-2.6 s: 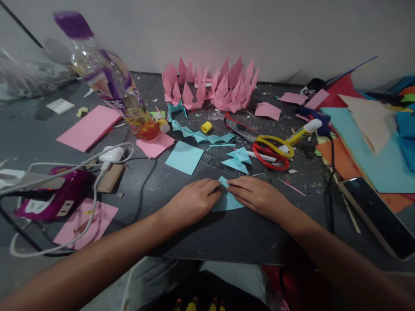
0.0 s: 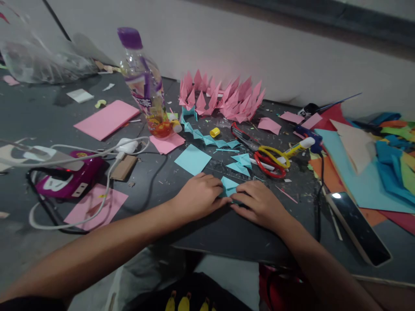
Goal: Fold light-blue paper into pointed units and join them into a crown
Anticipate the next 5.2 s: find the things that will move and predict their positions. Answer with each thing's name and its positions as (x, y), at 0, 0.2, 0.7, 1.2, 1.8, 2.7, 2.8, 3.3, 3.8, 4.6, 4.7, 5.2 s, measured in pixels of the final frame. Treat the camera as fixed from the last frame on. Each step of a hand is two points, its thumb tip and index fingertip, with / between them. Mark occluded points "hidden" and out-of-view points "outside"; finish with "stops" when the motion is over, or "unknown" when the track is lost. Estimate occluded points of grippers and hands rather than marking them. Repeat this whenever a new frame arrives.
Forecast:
left hand: (228, 201)/(220, 196) (227, 199)/(221, 197) (221, 207)/(223, 201) (222, 207)/(222, 202) (223, 208)/(222, 201) (223, 212)/(225, 200) (224, 213)/(226, 201) (227, 213)/(225, 204) (222, 198)/(228, 200) (234, 205)/(235, 197) (234, 203)/(232, 196) (232, 193)/(229, 190)
right hand: (232, 204)/(231, 200) (239, 198)/(234, 198) (233, 191)/(234, 193) (233, 186)/(236, 192) (231, 185)/(235, 189) (230, 184)/(234, 188) (231, 184)/(234, 188) (238, 193)/(238, 202) (243, 183)/(245, 181) (240, 183)/(234, 183) (239, 186)/(233, 186) (240, 191)/(232, 189)

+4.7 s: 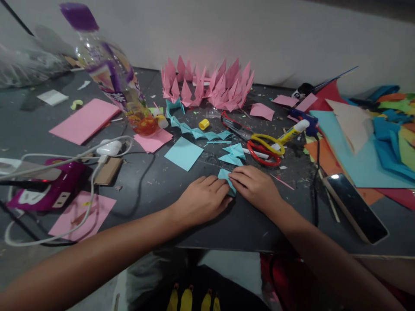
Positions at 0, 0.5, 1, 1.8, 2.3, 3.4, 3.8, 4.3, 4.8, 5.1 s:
light-blue folded paper piece: (227, 180) (229, 184) (230, 185) (231, 184) (229, 184) (230, 189) (233, 191) (232, 183) (231, 191) (232, 188)
left hand: (229, 197)/(227, 189) (225, 187)/(223, 183) (222, 188)/(227, 179) (220, 186)/(227, 179) (222, 194)/(225, 181) (221, 185)/(221, 189) (225, 188)/(227, 186) (225, 180)/(224, 183) (231, 187)/(231, 189) (225, 184)/(224, 187)
right hand: (233, 178)/(227, 179) (234, 184)/(226, 182) (239, 181)/(228, 180) (247, 181)/(238, 180) (233, 195)/(230, 186) (238, 187)/(236, 193) (239, 185)/(237, 190) (242, 179)/(241, 179) (234, 187)/(234, 190) (238, 184)/(238, 188)

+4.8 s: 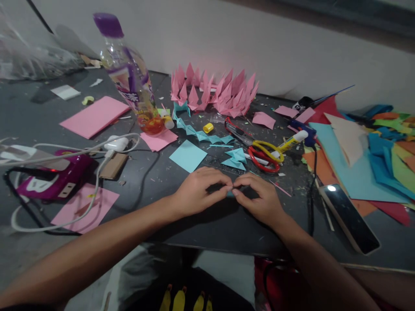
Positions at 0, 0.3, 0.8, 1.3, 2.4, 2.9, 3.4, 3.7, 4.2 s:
light-blue folded paper piece: (231, 193) (232, 189) (231, 192) (231, 190) (231, 194) (233, 187) (234, 186) (236, 189) (238, 180)
left hand: (231, 189)/(231, 190) (226, 185)/(225, 188) (229, 190)/(228, 193) (226, 188)/(227, 186) (230, 189)/(231, 190) (229, 190)/(230, 192) (227, 188)/(228, 184) (230, 192)/(233, 191) (224, 182)/(229, 182)
right hand: (234, 189)/(234, 191) (238, 186)/(238, 190) (233, 191)/(233, 196) (239, 188)/(238, 194) (237, 189)/(236, 195) (234, 190)/(233, 195) (241, 189)/(239, 194) (242, 189)/(241, 194) (247, 183)/(247, 183)

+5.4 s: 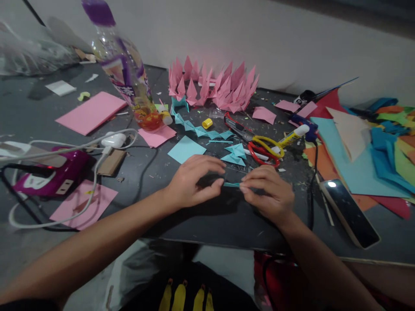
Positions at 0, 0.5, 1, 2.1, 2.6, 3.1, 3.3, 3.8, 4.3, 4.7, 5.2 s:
light-blue folded paper piece: (232, 184) (237, 182) (239, 187) (232, 182) (227, 179) (228, 180) (224, 195) (228, 198) stops
left hand: (224, 182)/(224, 178) (229, 188)/(226, 182) (229, 190)/(230, 191) (224, 185)/(224, 179) (218, 173)/(228, 174) (222, 180)/(216, 173) (222, 182)/(224, 176) (218, 184)/(220, 184) (220, 187)/(222, 184) (221, 187)/(220, 186) (219, 187)/(216, 189)
right hand: (241, 185)/(241, 190) (247, 185)/(245, 187) (245, 191)/(244, 194) (239, 184)/(241, 190) (235, 184)/(232, 176) (237, 178)/(235, 171) (231, 183)/(227, 183) (231, 182)/(228, 184) (236, 189)/(227, 188) stops

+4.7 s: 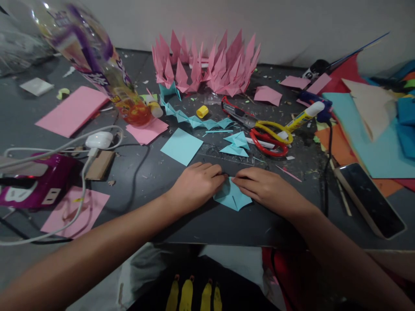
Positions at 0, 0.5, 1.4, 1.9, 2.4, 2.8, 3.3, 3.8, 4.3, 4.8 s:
light-blue folded paper piece: (231, 195) (232, 195) (234, 194) (233, 186) (228, 185) (232, 170) (226, 169) stops
left hand: (222, 183)/(221, 181) (220, 183)/(218, 184) (219, 184)/(227, 180) (221, 184)/(215, 183) (213, 178)/(228, 179) (219, 178)/(221, 178) (222, 195)/(223, 189) (223, 197)/(223, 189) (225, 197)/(228, 186) (225, 196)/(226, 187)
right hand: (238, 185)/(230, 186) (238, 185)/(230, 186) (241, 185)/(234, 184) (236, 197)/(235, 184) (229, 206)/(224, 188) (233, 186)/(227, 186) (243, 184)/(235, 185) (238, 178)/(238, 182) stops

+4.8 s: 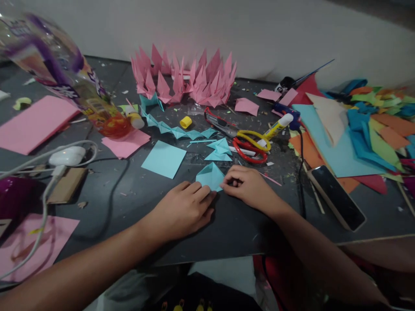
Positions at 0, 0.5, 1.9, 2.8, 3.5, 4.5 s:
left hand: (212, 208)/(213, 197) (211, 211)/(212, 199) (208, 210)/(208, 203) (210, 204)/(208, 201) (207, 199)/(203, 190) (213, 208)/(206, 206)
right hand: (222, 185)/(225, 189) (222, 185)/(225, 188) (229, 188)/(226, 180) (226, 175)/(220, 168) (218, 200)/(208, 198) (222, 197)/(216, 200)

